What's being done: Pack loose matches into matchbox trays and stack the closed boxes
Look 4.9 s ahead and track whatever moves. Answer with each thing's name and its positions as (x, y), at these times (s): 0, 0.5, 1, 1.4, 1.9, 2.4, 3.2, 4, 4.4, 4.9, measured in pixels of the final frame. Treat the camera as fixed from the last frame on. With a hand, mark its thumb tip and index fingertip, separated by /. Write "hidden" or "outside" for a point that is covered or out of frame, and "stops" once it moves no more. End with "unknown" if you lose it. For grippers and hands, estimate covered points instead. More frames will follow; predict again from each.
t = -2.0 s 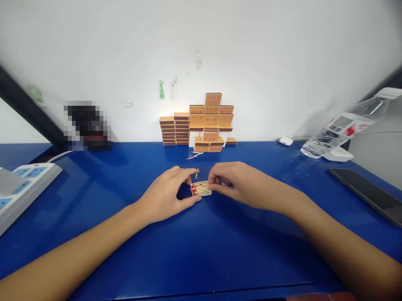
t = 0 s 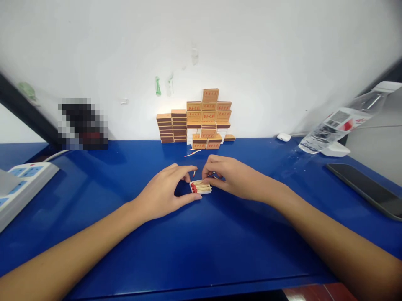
red-tipped wooden match: hidden (204, 169) (197, 178) (197, 182) hidden hidden hidden hidden hidden hidden
red-tipped wooden match: hidden hidden hidden hidden hidden (217, 179) (200, 185) hidden hidden hidden
left hand: (200, 197)/(198, 171) (199, 192)/(198, 183) stops
right hand: (207, 180)/(205, 182) (211, 171)/(200, 170) (200, 176)/(201, 178) (199, 179)/(200, 183) (204, 186)/(206, 189) (220, 182)/(225, 182) (206, 186)/(208, 191) (203, 186)/(200, 191) (205, 183)/(199, 189) (213, 171)/(216, 176)

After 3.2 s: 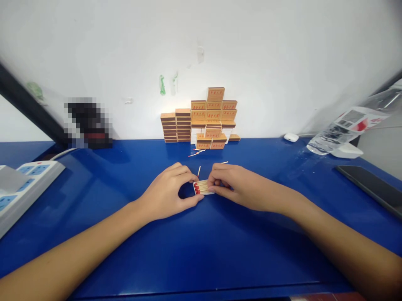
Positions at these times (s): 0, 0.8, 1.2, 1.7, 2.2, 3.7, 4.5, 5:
red-tipped wooden match: hidden hidden hidden (215, 175) (203, 185) hidden hidden hidden
red-tipped wooden match: (199, 171) (199, 171) (199, 171) (199, 171) (199, 171) (201, 182) hidden hidden
red-tipped wooden match: (194, 155) (194, 155) (194, 155) (194, 155) (194, 155) (194, 155) (194, 158) (202, 180)
left hand: (203, 196)/(200, 186) (203, 196)/(200, 187) (203, 196)/(201, 187) (203, 196)/(200, 185) (203, 196)/(198, 187) (201, 194)/(195, 186) (197, 186)/(195, 185) (201, 193)/(197, 185)
right hand: (211, 187)/(213, 192) (208, 187)/(204, 192) (209, 184)/(204, 190) (217, 172)/(220, 177) (207, 186)/(209, 190) (209, 183)/(209, 188) (198, 157)/(198, 159) (209, 178)/(213, 183)

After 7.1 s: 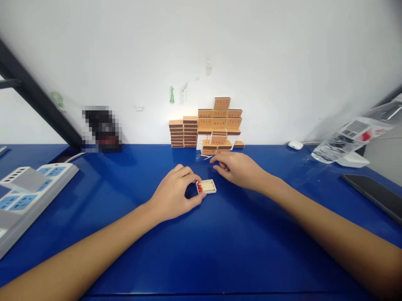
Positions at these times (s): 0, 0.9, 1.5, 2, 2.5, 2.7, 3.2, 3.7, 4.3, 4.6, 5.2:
red-tipped wooden match: (208, 158) (204, 184) hidden hidden hidden hidden hidden hidden hidden hidden hidden
red-tipped wooden match: (229, 168) (229, 168) (229, 168) (229, 168) (213, 175) (209, 180) hidden hidden hidden hidden hidden
red-tipped wooden match: (205, 156) (205, 156) (205, 156) (205, 156) (205, 156) (205, 156) (205, 156) (205, 156) (209, 162) (214, 168) (210, 183)
right hand: (216, 167)/(211, 164) (206, 186)/(210, 190) (218, 188)/(216, 194) (236, 165)/(234, 167) (221, 173)/(222, 178) (216, 183)/(217, 186) (216, 188)/(215, 192) (216, 185)/(216, 189) (212, 162)/(213, 165) (217, 167)/(220, 172) (215, 182)/(217, 186)

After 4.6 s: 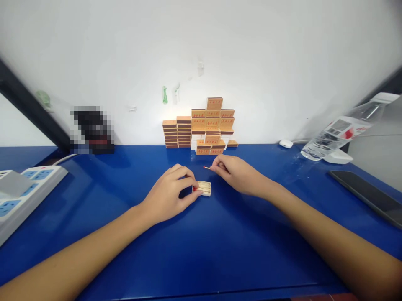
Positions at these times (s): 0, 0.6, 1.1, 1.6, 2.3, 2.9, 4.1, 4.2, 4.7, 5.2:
matchbox tray with matches: (202, 188) (202, 188) (201, 188) (202, 188) (202, 187) (199, 178) (196, 173) (197, 173) (197, 174) (193, 178)
orange matchbox sleeve: (232, 144) (232, 144) (232, 144) (232, 144) (234, 144) (235, 147) (213, 171) (213, 171) (211, 172) (204, 176)
red-tipped wooden match: (208, 168) (203, 184) hidden hidden hidden hidden hidden hidden hidden hidden
left hand: (201, 191)/(200, 190) (201, 191)/(202, 191) (201, 190)/(202, 190) (198, 189)/(200, 185) (200, 192)/(199, 183) (198, 184)/(194, 176) (194, 181)/(192, 167) (195, 180)/(192, 167) (196, 181)/(193, 168) (201, 190)/(196, 170)
right hand: (211, 167)/(215, 172) (209, 182)/(211, 186) (205, 185)/(208, 190) (214, 172)/(216, 176) (234, 148)/(234, 142) (232, 150)/(230, 145) (213, 180)/(210, 168) (213, 181)/(211, 169) (210, 183)/(207, 169) (203, 185)/(198, 174)

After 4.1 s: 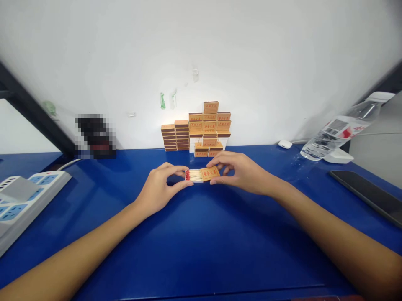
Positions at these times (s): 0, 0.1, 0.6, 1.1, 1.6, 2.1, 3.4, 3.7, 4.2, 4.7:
orange matchbox sleeve: (209, 173) (209, 173) (206, 175) (199, 179) (201, 175) (203, 173) (206, 171) (198, 177) (197, 180) (195, 180)
left hand: (192, 184)/(190, 170) (192, 183)/(189, 170) (193, 183)/(191, 171) (198, 192)/(194, 172) (193, 177)/(195, 171) (193, 176)/(193, 170) (182, 171)/(181, 173) (190, 168)/(192, 175) (191, 169)/(193, 176) (193, 170)/(202, 179)
right hand: (210, 183)/(207, 171) (210, 183)/(208, 171) (207, 185)/(205, 172) (200, 187)/(195, 176) (202, 184)/(199, 173) (203, 182)/(200, 171) (206, 180)/(204, 166) (198, 188)/(197, 172) (195, 189)/(190, 175) (196, 188)/(189, 177)

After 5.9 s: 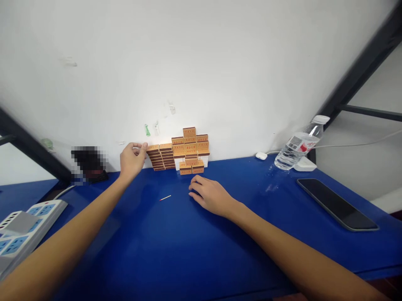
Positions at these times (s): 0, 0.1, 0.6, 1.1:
left hand: (147, 145)/(144, 149) (148, 151)/(143, 152) (152, 150)/(148, 145) (151, 157)/(148, 156)

